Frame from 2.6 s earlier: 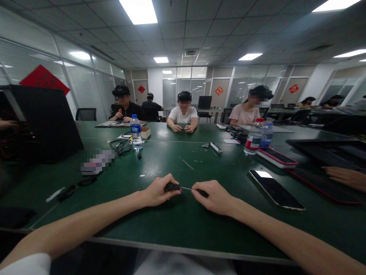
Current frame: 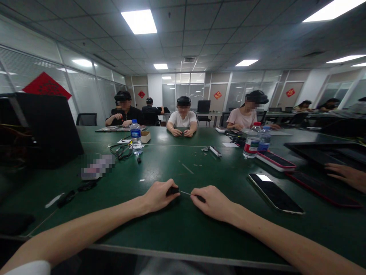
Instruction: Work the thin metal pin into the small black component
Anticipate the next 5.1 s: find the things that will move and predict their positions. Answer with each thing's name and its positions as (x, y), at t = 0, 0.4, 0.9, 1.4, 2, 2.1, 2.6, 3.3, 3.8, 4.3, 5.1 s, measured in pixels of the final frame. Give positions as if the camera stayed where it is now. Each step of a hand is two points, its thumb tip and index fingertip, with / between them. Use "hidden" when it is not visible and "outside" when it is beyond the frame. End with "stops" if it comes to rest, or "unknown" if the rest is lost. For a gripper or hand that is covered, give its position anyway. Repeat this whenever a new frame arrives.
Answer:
small black plastic component: (173, 191) (173, 191) (172, 193) (173, 195) (172, 195) (172, 195) (172, 197) (174, 192) (174, 192) (175, 198) (177, 201)
left hand: (178, 194)/(176, 188) (177, 195)/(177, 189) (177, 197)/(176, 190) (177, 199)/(176, 192) (177, 197)/(175, 192) (177, 197)/(175, 192) (178, 200)/(176, 194) (182, 199)/(179, 192) (182, 199)/(182, 192) (181, 203)/(183, 195) (180, 207)/(185, 200)
right hand: (191, 197)/(191, 201) (192, 198)/(192, 202) (191, 197)/(192, 203) (192, 199)/(192, 204) (191, 198)/(190, 205) (191, 199)/(190, 205) (191, 201)/(192, 209) (193, 196)/(192, 200) (192, 197)/(190, 201) (192, 200)/(193, 204) (194, 198)/(193, 202)

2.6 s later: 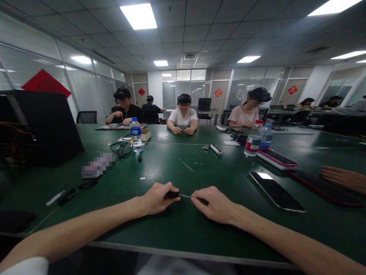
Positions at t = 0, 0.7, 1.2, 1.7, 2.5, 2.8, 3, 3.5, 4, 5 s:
small black plastic component: (172, 195) (175, 191) (175, 190) (176, 196) (178, 199) (179, 191) (176, 188) (176, 184) (174, 183) (173, 187)
thin metal pin tool with black handle: (194, 198) (195, 194) (194, 194) (194, 198) (196, 195) (195, 195) (194, 192) (195, 188) (193, 186) (192, 189)
left hand: (178, 199)/(177, 192) (183, 197)/(179, 190) (183, 197)/(182, 191) (182, 201)/(184, 193) (181, 206)/(186, 198) (181, 197)/(187, 190) (180, 192)/(181, 186) (177, 179)/(178, 188) (177, 178)/(175, 189) (175, 181)/(175, 187)
right hand: (192, 200)/(193, 207) (194, 195)/(193, 199) (193, 195)/(191, 199) (193, 198)/(194, 202) (195, 196)/(193, 201) (194, 196)/(192, 198) (193, 194)/(192, 196) (194, 189)/(191, 189) (193, 190)/(189, 186) (191, 193)/(187, 189)

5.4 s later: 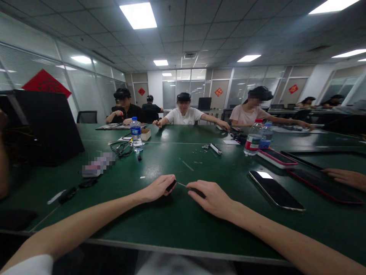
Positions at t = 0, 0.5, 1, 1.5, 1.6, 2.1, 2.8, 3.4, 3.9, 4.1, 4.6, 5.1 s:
small black plastic component: (171, 185) (171, 183) (170, 181) (170, 184) (170, 185) (170, 188) (169, 194) (171, 203) (171, 189) (170, 188) (171, 187) (172, 184)
thin metal pin tool with black handle: (191, 188) (192, 186) (191, 185) (190, 188) (190, 189) (189, 192) (189, 196) (184, 207) (190, 193) (190, 192) (190, 191) (191, 189)
left hand: (176, 176)/(173, 187) (176, 175)/(173, 185) (173, 170)/(172, 183) (173, 172)/(169, 190) (173, 173)/(169, 190) (174, 177)/(168, 191) (176, 185)/(165, 198) (181, 193)/(168, 205) (177, 178)/(171, 192) (176, 176)/(172, 191) (176, 176)/(171, 190) (173, 173)/(174, 184)
right hand: (190, 193)/(186, 188) (191, 190)/(188, 185) (191, 189)/(186, 184) (190, 190)/(184, 187) (190, 191)/(184, 188) (190, 196)/(184, 191) (190, 200)/(185, 199) (189, 210)/(181, 207) (192, 197)/(185, 192) (192, 196)/(186, 191) (192, 194)/(187, 189) (192, 192)/(188, 189)

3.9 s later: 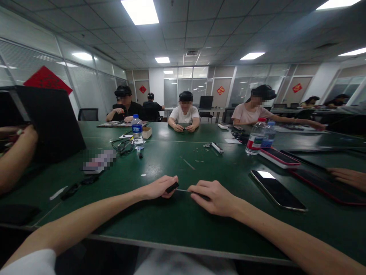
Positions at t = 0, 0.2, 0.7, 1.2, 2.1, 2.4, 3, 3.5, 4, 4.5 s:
small black plastic component: (172, 187) (172, 186) (172, 185) (174, 182) (173, 177) (173, 176) (174, 177) (174, 177) (175, 178) (177, 176)
thin metal pin tool with black handle: (191, 192) (192, 190) (192, 189) (193, 187) (193, 184) stops
left hand: (179, 176)/(173, 190) (178, 175)/(173, 189) (177, 174)/(172, 188) (175, 172)/(175, 182) (171, 170)/(174, 176) (171, 172)/(174, 175) (172, 174)/(175, 175) (172, 175)/(175, 175) (173, 175)/(177, 177) (175, 173)/(181, 174)
right hand: (193, 195)/(187, 191) (193, 194)/(187, 190) (194, 193)/(188, 188) (194, 190)/(189, 187) (194, 188)/(190, 185) (194, 187)/(190, 184) (194, 186)/(190, 187) stops

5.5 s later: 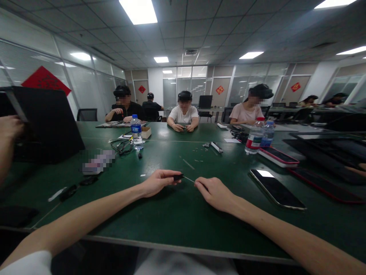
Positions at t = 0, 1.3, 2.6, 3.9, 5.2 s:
small black plastic component: (178, 177) (181, 191) (179, 184) (174, 187) (172, 188)
thin metal pin tool with black handle: (196, 183) (192, 195) (195, 189) stops
left hand: (177, 180)/(182, 173) (177, 193)/(186, 188) (179, 187)/(183, 181) (179, 180)/(178, 184) (179, 182)/(175, 184)
right hand: (196, 183)/(194, 188) (191, 196)/(193, 203) (194, 190)/(193, 193) (192, 193)/(192, 196) (192, 191)/(192, 193)

